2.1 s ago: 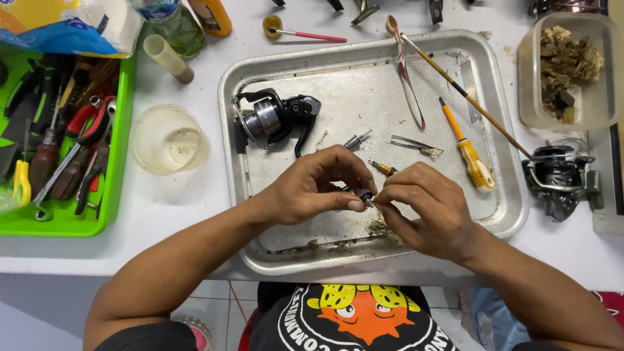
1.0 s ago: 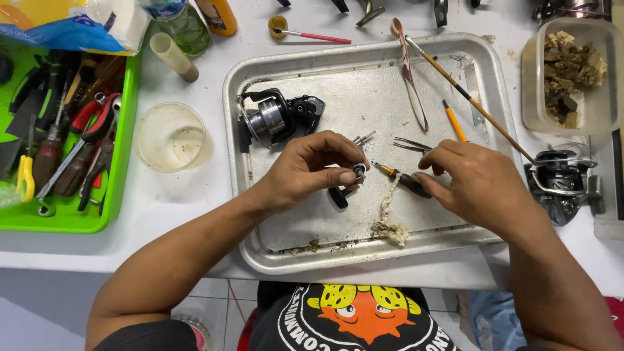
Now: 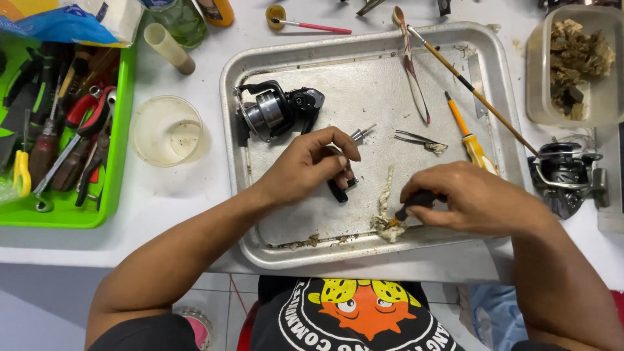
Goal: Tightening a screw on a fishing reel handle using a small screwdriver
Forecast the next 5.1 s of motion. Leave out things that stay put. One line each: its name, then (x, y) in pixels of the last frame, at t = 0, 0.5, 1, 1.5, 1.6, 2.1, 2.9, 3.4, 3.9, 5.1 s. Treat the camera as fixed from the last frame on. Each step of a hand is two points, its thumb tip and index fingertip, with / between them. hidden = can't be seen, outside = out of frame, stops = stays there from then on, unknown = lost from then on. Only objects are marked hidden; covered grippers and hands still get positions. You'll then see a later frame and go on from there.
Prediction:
small metal reel handle with black knob: (344, 182) hidden hidden hidden hidden hidden (363, 195) (378, 188) (377, 179) (373, 180)
black and orange precision screwdriver: (411, 206) (421, 169) (415, 179) (433, 180) (437, 183) (472, 177) (394, 207) (439, 195) (486, 157) hidden
dirty twisted scrap of rag: (386, 219) (384, 174) (387, 179) (389, 176) (390, 180) (391, 198) stops
left hand: (343, 160)/(357, 159) (380, 204)/(376, 168) (377, 169)/(374, 176) (385, 185)/(390, 170) (383, 182)/(385, 180) (372, 193)/(400, 150) (358, 198)/(393, 162) (378, 202)/(397, 179) (377, 190)/(391, 167) (373, 193)/(387, 172)
right hand: (409, 216)/(406, 206) (419, 175)/(414, 159) (417, 187)/(399, 173) (416, 195)/(401, 174) (416, 193)/(399, 176) (446, 175)/(428, 163) (374, 197)/(364, 190) (390, 194)/(387, 191) (432, 183)/(441, 164) (421, 194)/(415, 173)

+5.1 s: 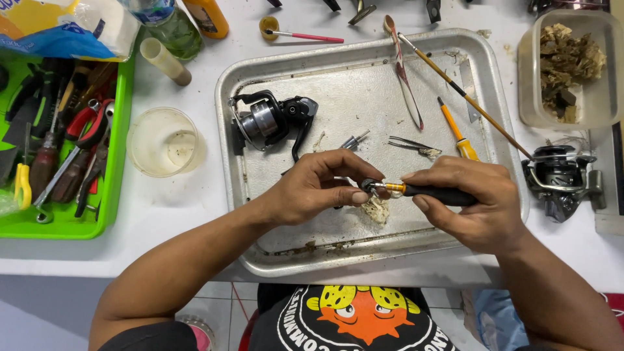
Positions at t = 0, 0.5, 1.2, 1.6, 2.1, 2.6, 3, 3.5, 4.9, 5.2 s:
small metal reel handle with black knob: (366, 186) (367, 184) (363, 219) (366, 218) (366, 218) (368, 198) (370, 198) (370, 195) (365, 195) (364, 196)
black and orange precision screwdriver: (425, 192) (432, 193) (411, 202) (404, 200) (404, 204) (439, 190) (428, 205) (425, 208) (440, 199) (430, 206)
left hand: (365, 200)/(380, 178) (365, 197)/(381, 177) (362, 231)/(366, 218) (366, 229)/(374, 216) (366, 229)/(373, 215) (363, 203)/(383, 197) (363, 204)/(377, 194) (364, 203)/(376, 191) (363, 207)/(378, 192) (362, 208)/(373, 191)
right hand: (414, 199)/(407, 179) (421, 198)/(417, 179) (402, 213)/(393, 203) (395, 211)/(386, 202) (404, 217)/(391, 203) (431, 199)/(428, 182) (411, 210)/(413, 193) (407, 208)/(412, 193) (429, 203)/(430, 186) (416, 207)/(416, 192)

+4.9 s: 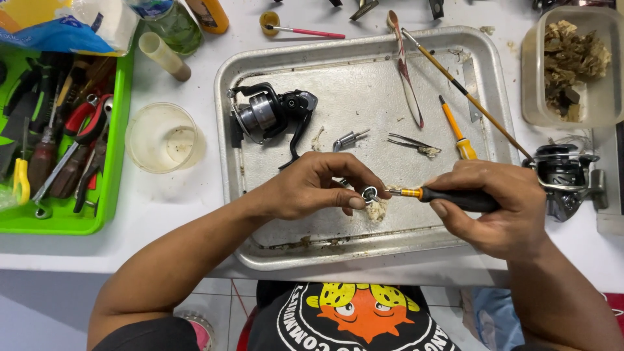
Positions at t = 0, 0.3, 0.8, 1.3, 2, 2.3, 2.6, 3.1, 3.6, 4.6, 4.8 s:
small metal reel handle with black knob: (367, 193) (365, 193) (367, 196) (367, 211) (367, 227) (366, 188) stops
black and orange precision screwdriver: (442, 197) (432, 204) (436, 210) (412, 199) (413, 198) (444, 181) (436, 200) (423, 205) stops
left hand: (364, 205)/(380, 190) (363, 205)/(374, 189) (364, 207)/(375, 191) (367, 220)/(370, 215) (367, 241)/(371, 226) (366, 196)/(378, 189) (365, 198)/(375, 187) (366, 202)/(376, 190) (365, 202)/(375, 188) stops
right hand: (431, 201)/(432, 184) (418, 205)/(418, 190) (417, 211)/(420, 197) (404, 207)/(403, 197) (398, 204)/(402, 200) (431, 189)/(432, 173) (415, 209)/(421, 189) (405, 208)/(406, 196) (405, 206)/(406, 194) (410, 204)/(410, 195) (410, 204)/(409, 195)

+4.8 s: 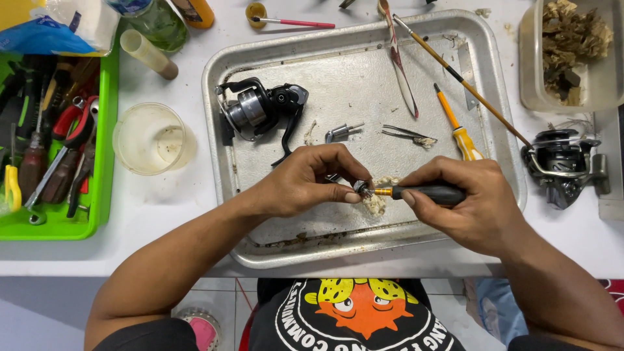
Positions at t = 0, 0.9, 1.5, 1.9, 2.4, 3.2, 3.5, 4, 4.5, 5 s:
small metal reel handle with black knob: (359, 186) (358, 183) (356, 182) (353, 177) (345, 163) (353, 173) (354, 177) stops
left hand: (358, 200)/(364, 180) (357, 197)/(362, 178) (357, 194)/(359, 176) (355, 188)/(353, 171) (347, 175)/(345, 151) (351, 190)/(353, 163) (353, 192)/(351, 168) (353, 194)/(349, 173) stops
right hand: (405, 197)/(403, 189) (406, 195)/(407, 184) (403, 196)/(403, 183) (400, 193)/(397, 179) (410, 190)/(404, 175) (414, 190)/(420, 172) (407, 194)/(413, 176) (397, 196)/(406, 178) stops

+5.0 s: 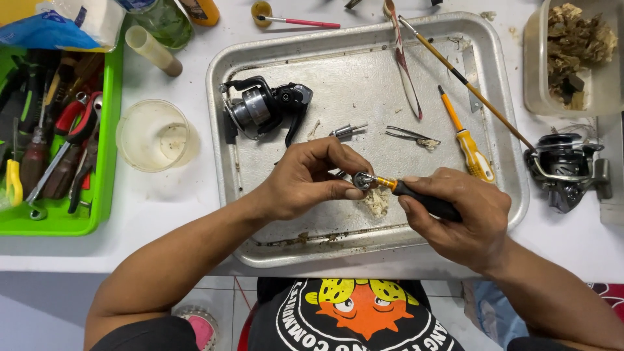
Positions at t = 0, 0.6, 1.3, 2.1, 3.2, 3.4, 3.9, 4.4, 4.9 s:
small metal reel handle with black knob: (360, 180) (359, 191) (359, 199) (362, 217) (360, 232) (360, 235) (366, 227) (361, 179) (363, 180)
black and orange precision screwdriver: (415, 195) (415, 195) (413, 201) (411, 204) (407, 190) (408, 188) (434, 177) (427, 169) (433, 187)
left hand: (357, 196)/(351, 176) (353, 203)/(355, 187) (351, 206)/(362, 195) (350, 217)/(371, 213) (361, 244)/(365, 231) (361, 248)/(361, 233) (361, 233)/(374, 222) (357, 190)/(370, 169) (359, 193)/(369, 173)
right hand: (402, 199)/(411, 181) (403, 202)/(412, 184) (400, 208)/(403, 189) (408, 219)/(398, 196) (395, 197)/(394, 193) (397, 197)/(398, 193) (424, 180)/(421, 183) (420, 176)/(412, 156) (420, 194)/(420, 174)

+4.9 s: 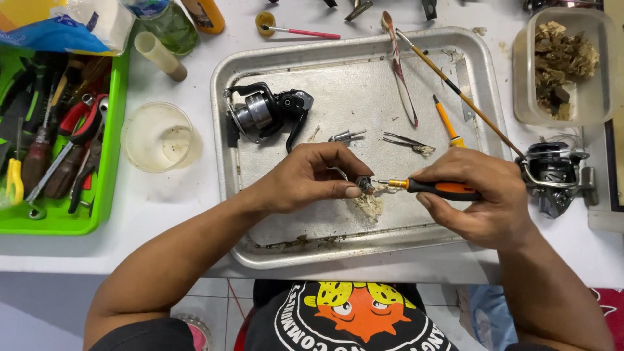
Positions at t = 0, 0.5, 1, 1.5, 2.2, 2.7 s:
black and orange precision screwdriver: (429, 188) (421, 191) (420, 192) (439, 166) (398, 184) (405, 191)
left hand: (358, 195)/(367, 176) (358, 197)/(368, 179) (358, 198)/(367, 183) (355, 196)/(364, 184) (372, 210)/(361, 192) (370, 194)/(366, 186)
right hand: (416, 195)/(416, 176) (405, 197)/(406, 178) (404, 194)/(405, 180) (427, 174)/(426, 152) (398, 198)/(397, 177) (412, 205)/(413, 181)

